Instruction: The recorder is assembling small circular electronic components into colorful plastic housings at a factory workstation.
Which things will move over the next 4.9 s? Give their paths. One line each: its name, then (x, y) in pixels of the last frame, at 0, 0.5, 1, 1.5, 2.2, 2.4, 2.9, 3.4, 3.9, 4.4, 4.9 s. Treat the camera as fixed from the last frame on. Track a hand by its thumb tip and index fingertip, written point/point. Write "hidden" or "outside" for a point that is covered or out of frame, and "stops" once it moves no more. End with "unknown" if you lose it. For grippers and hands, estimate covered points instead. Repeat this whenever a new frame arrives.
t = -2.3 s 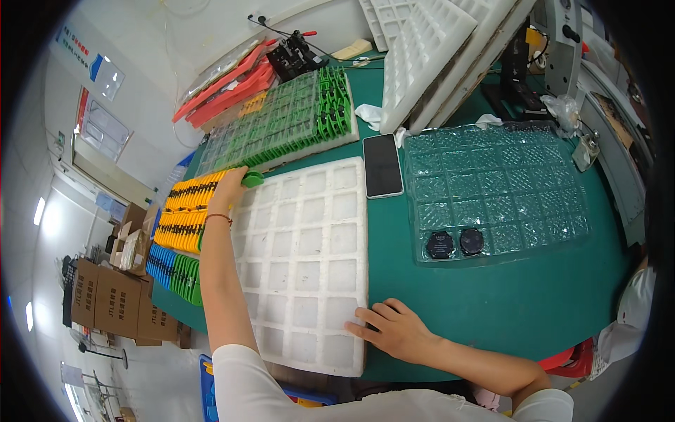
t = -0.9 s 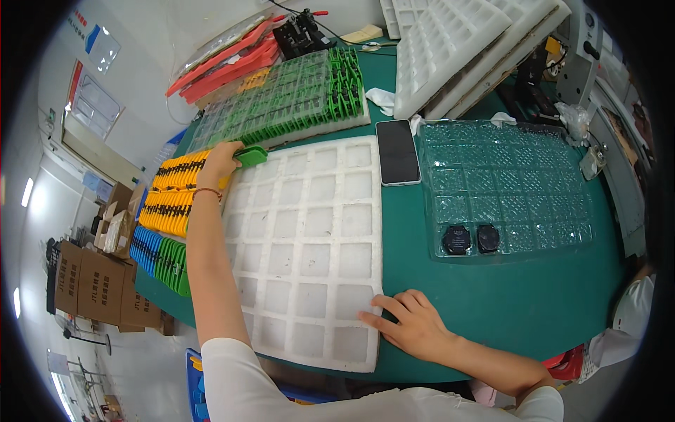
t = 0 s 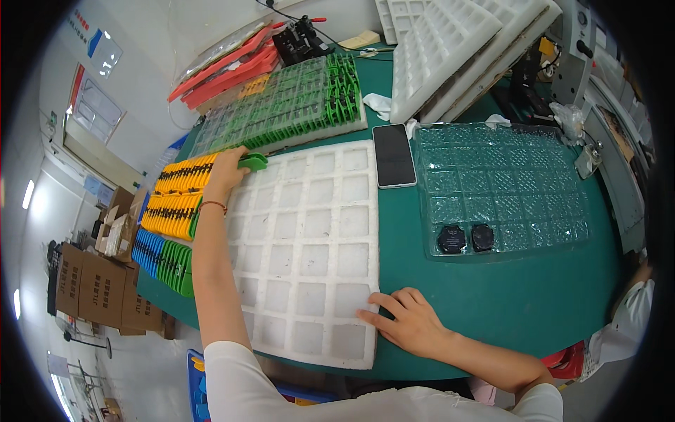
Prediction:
green plastic clip: (253, 162) (212, 247) (209, 299) (224, 298) (245, 159) (260, 160) (261, 159) (251, 162) stops
left hand: (245, 169)/(246, 154) (212, 259)/(197, 246) (212, 298)/(201, 295) (224, 295)/(213, 291) (236, 172)/(231, 160) (248, 168)/(251, 153) (249, 165)/(256, 151) (253, 184)/(254, 152) outside outside outside
right hand: (387, 323)/(364, 313) (386, 317)/(364, 307) (377, 315)/(364, 307) (383, 305)/(375, 297) (389, 319)/(378, 310) (391, 321)/(377, 311) (392, 322)/(378, 311) (391, 323)/(373, 308) outside outside outside

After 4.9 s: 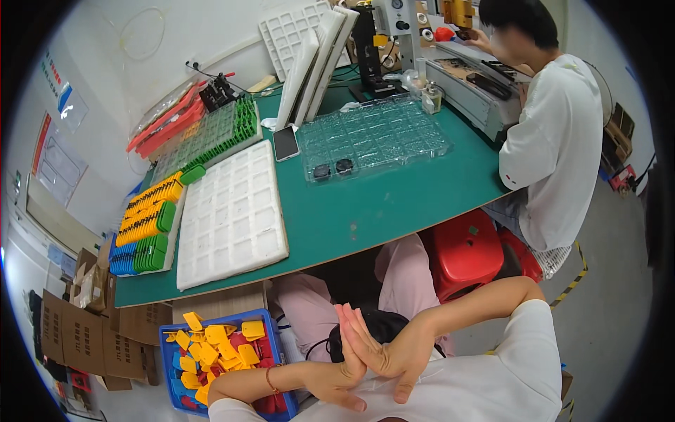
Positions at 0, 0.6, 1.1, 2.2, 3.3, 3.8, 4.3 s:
left hand: (354, 411)/(379, 353) (311, 169)/(283, 145) (333, 175)/(326, 147) (371, 188)/(378, 180) (364, 187)/(373, 181) stops
right hand: (400, 402)/(346, 344) (323, 169)/(316, 147) (329, 172)/(327, 157) (334, 167)/(324, 151) unknown

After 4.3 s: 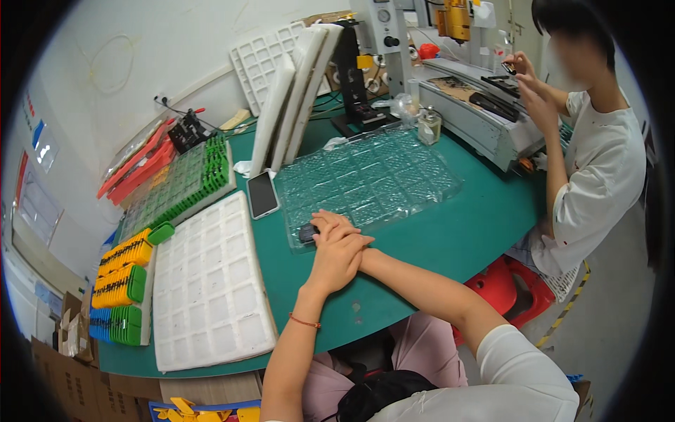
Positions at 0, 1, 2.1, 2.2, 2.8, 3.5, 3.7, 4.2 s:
round black watch module: hidden hidden (471, 217) (469, 216) (340, 230) (337, 251) (338, 247) (341, 244)
left hand: (359, 249)/(371, 241) (359, 250)/(370, 243) (464, 231)/(472, 201) (463, 231)/(469, 203) (355, 243)/(337, 217) (349, 265)/(328, 239) (344, 264)/(328, 236) (324, 251)/(329, 233)

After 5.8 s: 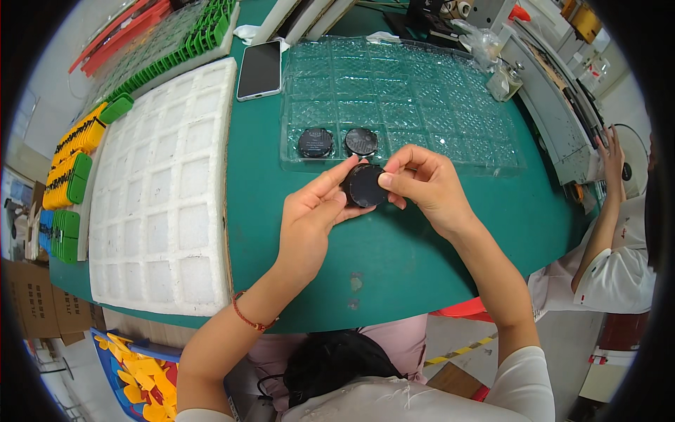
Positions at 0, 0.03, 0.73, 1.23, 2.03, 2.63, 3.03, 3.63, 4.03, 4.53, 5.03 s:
round black watch module: (365, 186) (365, 186) (370, 191) (379, 207) (385, 222) (362, 203) (368, 202) (382, 216) (382, 221) (371, 196) (364, 190)
left hand: (343, 188)/(356, 159) (343, 188)/(355, 158) (366, 207)/(359, 173) (366, 218)/(368, 197) (370, 234)/(379, 214) (366, 215)/(363, 182) (362, 219)/(355, 193) (366, 229)/(368, 215) (367, 232)/(368, 219) (351, 206)/(346, 186) (350, 198)/(348, 169)
right hand: (384, 179)/(390, 175) (384, 179)/(390, 175) (375, 201)/(376, 177) (379, 213)/(385, 195) (381, 236)/(390, 213) (365, 245)/(387, 152) (365, 226)/(373, 190) (375, 230)/(382, 209) (375, 235)/(383, 213) (374, 206)/(375, 186) (377, 194)/(374, 174)

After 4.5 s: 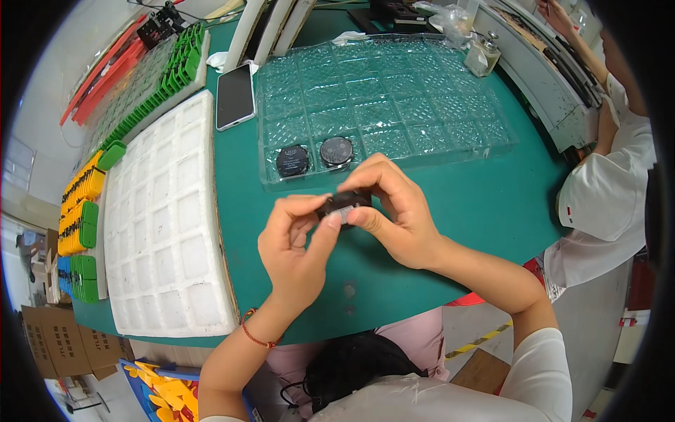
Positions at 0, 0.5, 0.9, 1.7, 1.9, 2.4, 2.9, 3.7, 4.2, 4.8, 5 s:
round black watch module: (346, 206) (339, 201) (342, 210) (346, 217) (349, 220) (350, 216) (220, 342) outside outside stops
left hand: (329, 218)/(320, 200) (327, 211)/(321, 182) (330, 213)/(330, 195) (332, 217)/(333, 205) (334, 221)/(333, 210) (334, 216)/(333, 206) (207, 347)/(199, 336) outside outside stops
right hand: (349, 216)/(348, 196) (352, 203)/(348, 183) (353, 205)/(352, 198) (355, 210)/(356, 200) (357, 213)/(360, 203) (357, 208)/(361, 198) (230, 329)/(228, 320) (182, 401)/(172, 395) (180, 415)/(179, 414) (173, 408)/(169, 408) (170, 409)/(165, 409)

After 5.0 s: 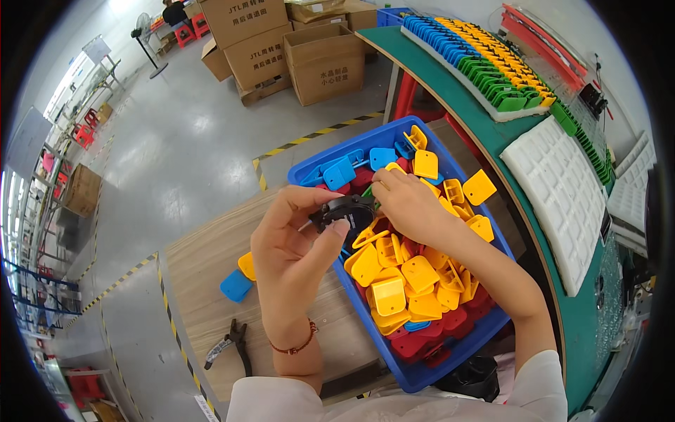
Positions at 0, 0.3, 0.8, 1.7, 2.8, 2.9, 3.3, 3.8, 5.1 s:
round black watch module: (344, 215) (350, 222) (351, 221) (353, 219) (355, 200) (340, 196) (290, 200) (269, 211) (276, 212)
green plastic clip: (369, 194) (382, 192) (383, 193) (404, 202) (389, 203) (378, 201) (315, 231) (300, 241) (297, 248)
right hand: (387, 204)/(381, 195) (397, 209)/(400, 198) (390, 214)/(392, 188) (412, 217)/(415, 189) (412, 205)/(415, 194) (416, 197)/(402, 185) (429, 203)/(425, 196) (468, 257)/(465, 256) (370, 227)/(365, 210)

